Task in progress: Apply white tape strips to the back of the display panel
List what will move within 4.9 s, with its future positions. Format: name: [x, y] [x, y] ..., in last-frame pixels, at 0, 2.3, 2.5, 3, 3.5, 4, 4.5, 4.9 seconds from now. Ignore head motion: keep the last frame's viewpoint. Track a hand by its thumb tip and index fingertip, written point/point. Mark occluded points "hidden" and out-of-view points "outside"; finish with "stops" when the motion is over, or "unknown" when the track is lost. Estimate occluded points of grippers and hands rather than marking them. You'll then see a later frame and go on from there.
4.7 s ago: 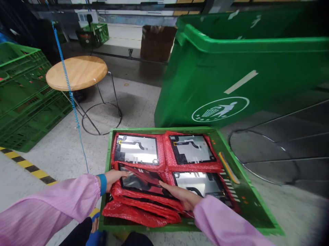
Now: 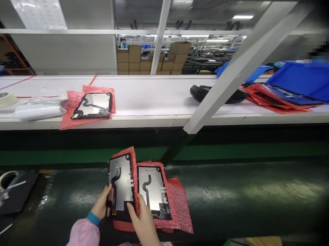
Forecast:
display panel on red bubble wrap: [122, 186] [82, 190] [84, 195] [89, 195] stops
white tape strip: hidden outside [49, 203] [75, 193] [78, 194] [78, 195] hidden hidden
white tape strip: hidden outside [55, 209] [69, 195] [76, 190] [83, 186] [90, 182] [88, 181]

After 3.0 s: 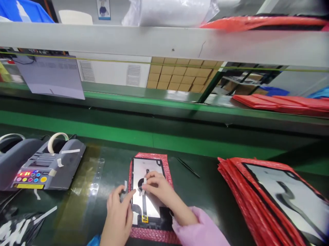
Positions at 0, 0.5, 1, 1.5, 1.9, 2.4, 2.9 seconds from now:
white tape strip: [125, 185] [136, 181] [147, 176] [157, 172] [148, 171] [148, 173] hidden
left hand: [127, 208]/[135, 194] [126, 204]/[140, 193] [125, 205]/[139, 196] [140, 187]/[149, 178] [143, 186]/[148, 176] [143, 187]/[149, 176] [154, 181]/[156, 174]
right hand: [142, 186]/[146, 190] [139, 184]/[141, 187] [145, 166]/[146, 165] [162, 167]/[163, 176] [149, 167]/[151, 176] [150, 170]/[156, 176] [279, 235]/[283, 236]

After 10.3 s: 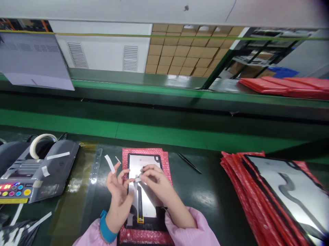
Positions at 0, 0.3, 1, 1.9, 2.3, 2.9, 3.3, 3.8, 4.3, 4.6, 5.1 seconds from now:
display panel on red bubble wrap: [290, 195] [290, 195] [290, 195] [290, 195] [290, 195] [290, 195] [290, 195] [290, 195] [290, 195] [308, 205] [317, 206]
white tape strip: [138, 180] [145, 171] [147, 168] stops
white tape strip: [109, 163] [123, 151] [130, 149] hidden outside outside outside stops
white tape strip: [118, 160] [119, 151] [122, 150] [322, 206] [321, 183] [309, 180] [328, 180] outside [308, 178] [315, 179] [315, 179]
left hand: [129, 185]/[115, 170] [137, 171]/[126, 158] [138, 171]/[129, 156] [280, 231]/[302, 221] [301, 215]/[320, 209] [303, 212]/[310, 206] [305, 205]/[318, 205] [301, 188]/[309, 180] [293, 185]/[299, 180] [278, 174]/[274, 173] [278, 188]/[268, 195]
right hand: [142, 174]/[144, 180] [148, 169]/[149, 175] [157, 170]/[159, 168] outside outside/[328, 205] [290, 188]/[301, 192] [296, 161]/[291, 166] [325, 171]/outside [290, 172]/[297, 178] outside outside

